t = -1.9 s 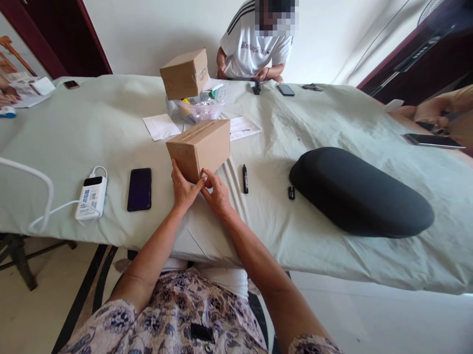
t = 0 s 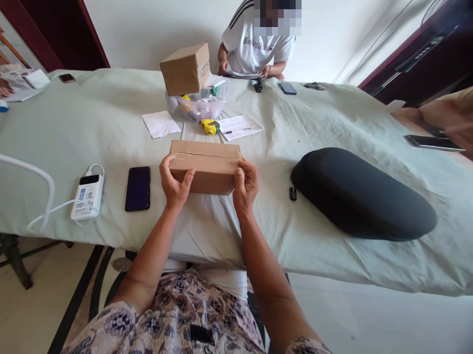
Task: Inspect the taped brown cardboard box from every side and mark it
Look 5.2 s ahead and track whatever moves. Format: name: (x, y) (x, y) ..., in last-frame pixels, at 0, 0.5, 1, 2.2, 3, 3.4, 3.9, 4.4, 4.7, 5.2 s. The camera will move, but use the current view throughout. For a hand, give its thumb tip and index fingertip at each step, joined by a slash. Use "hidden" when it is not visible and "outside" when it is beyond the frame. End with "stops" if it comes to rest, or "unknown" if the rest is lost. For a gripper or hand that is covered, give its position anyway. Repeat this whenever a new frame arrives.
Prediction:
taped brown cardboard box: (205, 166) (197, 163) (190, 159) (200, 156) (198, 160) (205, 162) (205, 154) (208, 159) stops
left hand: (193, 169)/(173, 156) (177, 162)/(170, 155) (166, 163)/(159, 155) (182, 169)/(169, 142) (187, 171)/(170, 136) (198, 170)/(180, 133) (198, 172)/(184, 134) (196, 177)/(181, 142) (196, 176)/(181, 143) (195, 174)/(184, 139)
right hand: (239, 170)/(237, 164) (225, 179)/(233, 158) (213, 185)/(221, 164) (209, 197)/(211, 189) (241, 178)/(232, 177) (233, 171)/(230, 172) (224, 165)/(228, 166) (223, 166)/(229, 173) (216, 175)/(227, 174) (231, 176)/(234, 167)

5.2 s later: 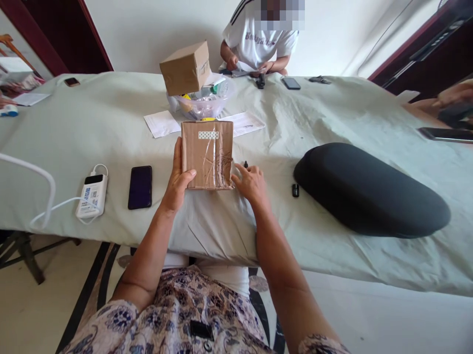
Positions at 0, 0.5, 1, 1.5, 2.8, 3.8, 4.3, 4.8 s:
black marker pen: (246, 166) (245, 172) (286, 184) hidden (241, 173) (239, 178) stops
black smartphone with purplish screen: (140, 187) (140, 187) (140, 187) (140, 187) (140, 187) (141, 187) (149, 186) (160, 192)
left hand: (194, 171)/(182, 137) (193, 171)/(180, 138) (192, 172)/(180, 138) (194, 173)/(183, 144) (182, 171)/(182, 161) (138, 185)/(127, 180) (142, 182)/(136, 176) (149, 186)/(153, 183)
right hand: (231, 173)/(235, 164) (243, 176)/(238, 173) (285, 179)/(284, 172) (240, 177)/(238, 167) (230, 181)/(238, 167) (242, 173)/(246, 165) (232, 179)/(228, 174) (163, 208)/(167, 187)

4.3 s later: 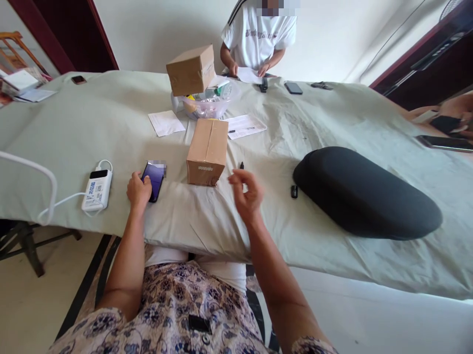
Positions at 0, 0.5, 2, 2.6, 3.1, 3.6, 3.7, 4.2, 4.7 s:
taped brown cardboard box: (208, 151) (208, 151) (208, 151) (208, 151) (208, 151) (208, 151) (208, 151) (215, 152) (226, 148)
black smartphone with purplish screen: (152, 182) (163, 188) (203, 199) (222, 203) (179, 188) (159, 186) stops
left hand: (146, 177)/(140, 172) (152, 182)/(155, 180) (192, 199)/(189, 194) (210, 203)/(206, 198) (169, 190)/(165, 184) unknown
right hand: (233, 177)/(230, 172) (165, 204)/(170, 184) (227, 190)/(233, 176) (223, 232)/(221, 220) (230, 225)/(225, 216) (248, 164)/(237, 162) (243, 166)/(232, 164) (218, 178)/(221, 168) (234, 179)/(221, 177)

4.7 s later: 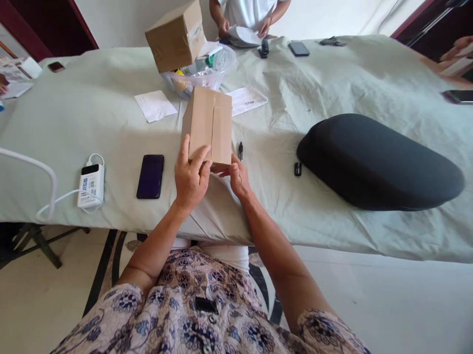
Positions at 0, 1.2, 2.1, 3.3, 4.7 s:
taped brown cardboard box: (208, 128) (228, 153) (214, 145) (223, 142) (210, 141)
left hand: (209, 161)/(207, 146) (206, 199)/(210, 190) (193, 187)/(183, 164) (210, 150)/(204, 147) (193, 153)/(192, 140)
right hand: (230, 163)/(218, 162) (281, 148)/(269, 129) (252, 154)/(242, 134) (262, 160)/(252, 144) (240, 174)/(247, 145)

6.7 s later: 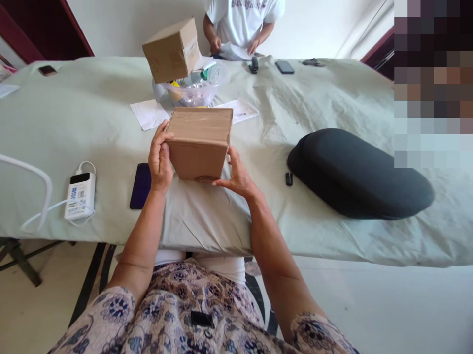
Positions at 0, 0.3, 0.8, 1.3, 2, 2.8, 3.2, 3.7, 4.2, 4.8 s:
taped brown cardboard box: (199, 144) (188, 138) (191, 135) (189, 135) (206, 144) (207, 138) (204, 138) (215, 136) (224, 143) (219, 144)
left hand: (164, 148)/(173, 136) (172, 155)/(148, 129) (199, 172)/(166, 137) (179, 166)/(166, 133) (185, 168)/(185, 142) (195, 170)/(173, 138) (208, 180)/(167, 139) (211, 186)/(168, 143) (209, 190)/(176, 141) (196, 170)/(192, 156)
right hand: (212, 185)/(225, 142) (206, 184)/(223, 142) (203, 180)/(226, 142) (218, 171)/(218, 155) (221, 170)/(225, 151) (211, 170)/(219, 141) (204, 175)/(212, 146) (216, 174)/(251, 131) (264, 150)/(252, 140) (239, 149)/(240, 140)

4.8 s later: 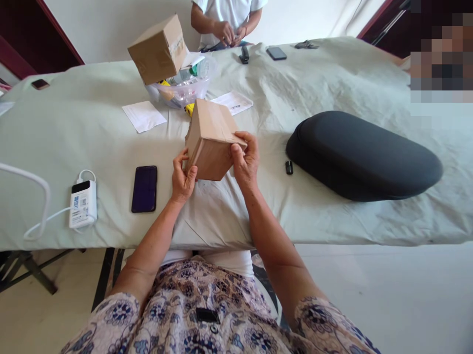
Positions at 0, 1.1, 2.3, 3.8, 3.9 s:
taped brown cardboard box: (212, 141) (212, 138) (201, 139) stops
black marker pen: hidden hidden (241, 146) (251, 165) (260, 161)
left hand: (192, 169)/(187, 155) (195, 164)/(188, 146) (182, 161)/(178, 147) stops
right hand: (233, 144)/(233, 135) (219, 148)/(230, 139) (238, 149)/(239, 136) (239, 161)/(234, 160) (255, 154)/(247, 153)

